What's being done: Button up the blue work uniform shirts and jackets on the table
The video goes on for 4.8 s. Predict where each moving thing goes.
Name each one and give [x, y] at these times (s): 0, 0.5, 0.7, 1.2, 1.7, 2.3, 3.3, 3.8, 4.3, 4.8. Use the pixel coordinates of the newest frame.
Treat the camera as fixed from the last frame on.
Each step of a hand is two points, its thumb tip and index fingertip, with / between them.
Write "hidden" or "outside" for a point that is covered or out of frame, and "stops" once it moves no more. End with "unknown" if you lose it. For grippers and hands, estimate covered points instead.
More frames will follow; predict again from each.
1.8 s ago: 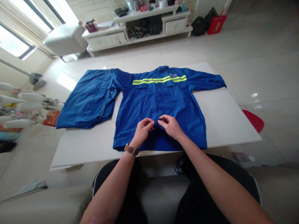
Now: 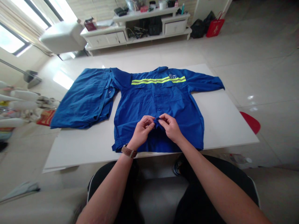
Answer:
right hand: [158, 120]/[159, 121] [157, 120]/[158, 123] [156, 121]/[156, 124] [156, 123]/[157, 125] [155, 128]/[155, 125] [155, 124]/[157, 125] [157, 121]/[158, 123] [157, 121]/[157, 122] [155, 123]/[157, 124] [155, 128]/[157, 122]

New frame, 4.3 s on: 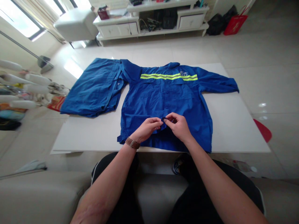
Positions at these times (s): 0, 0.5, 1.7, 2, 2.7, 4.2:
blue work jacket with yellow reflective stripes: [165, 101] [165, 101] [165, 101] [165, 101] [165, 100] [167, 107]
left hand: [164, 123]/[162, 124] [163, 121]/[160, 123] [163, 121]/[161, 124] [163, 122]/[162, 124] [164, 126]/[164, 121] [117, 148]/[118, 149]
right hand: [163, 119]/[165, 121] [163, 124]/[165, 119] [163, 124]/[164, 125] [163, 123]/[163, 125] [163, 121]/[165, 118] [175, 135]/[171, 133]

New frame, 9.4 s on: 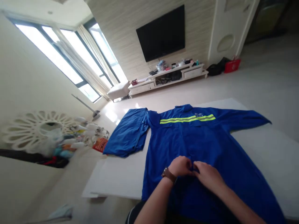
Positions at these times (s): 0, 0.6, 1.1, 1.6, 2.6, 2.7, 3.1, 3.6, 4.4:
blue work jacket with yellow reflective stripes: [189, 144] [191, 145] [188, 144] [187, 145] [184, 147] [184, 147] [187, 149] [187, 151] [188, 152]
left hand: [195, 176]/[192, 170] [193, 170]/[191, 171] [191, 166]/[191, 167] [190, 166]/[191, 168] [187, 166]/[189, 167] [188, 168]/[189, 169] [179, 202]/[183, 172] [182, 215]/[182, 212] outside
right hand: [197, 171]/[194, 170] [197, 167]/[193, 168] [195, 166]/[192, 166] [195, 165]/[193, 165] [192, 162]/[193, 166] [198, 161]/[197, 164] [213, 181]/[214, 181] [209, 189]/[204, 188] [208, 179]/[201, 175]

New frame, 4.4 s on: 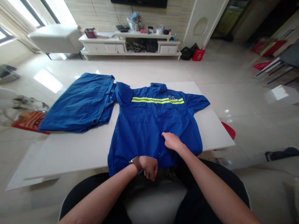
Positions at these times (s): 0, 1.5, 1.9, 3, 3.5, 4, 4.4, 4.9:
left hand: [152, 180]/[153, 179] [153, 130]/[154, 129] [154, 131]/[156, 130] [156, 133]/[159, 132] stops
right hand: [167, 140]/[162, 138] [158, 130]/[157, 130] [159, 130]/[157, 131] [161, 132]/[159, 132] stops

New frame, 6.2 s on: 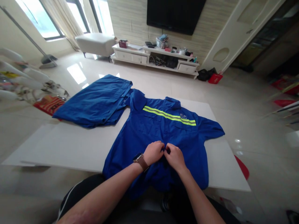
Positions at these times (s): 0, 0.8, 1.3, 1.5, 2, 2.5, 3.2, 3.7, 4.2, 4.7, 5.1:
left hand: [162, 151]/[163, 151] [162, 149]/[164, 150] [162, 147]/[165, 148] [162, 147]/[165, 148] [163, 146]/[166, 148] [160, 153]/[161, 155] [157, 157]/[155, 157] [159, 156]/[156, 157] [165, 153]/[162, 148] [163, 149]/[166, 149] [163, 150]/[166, 151]

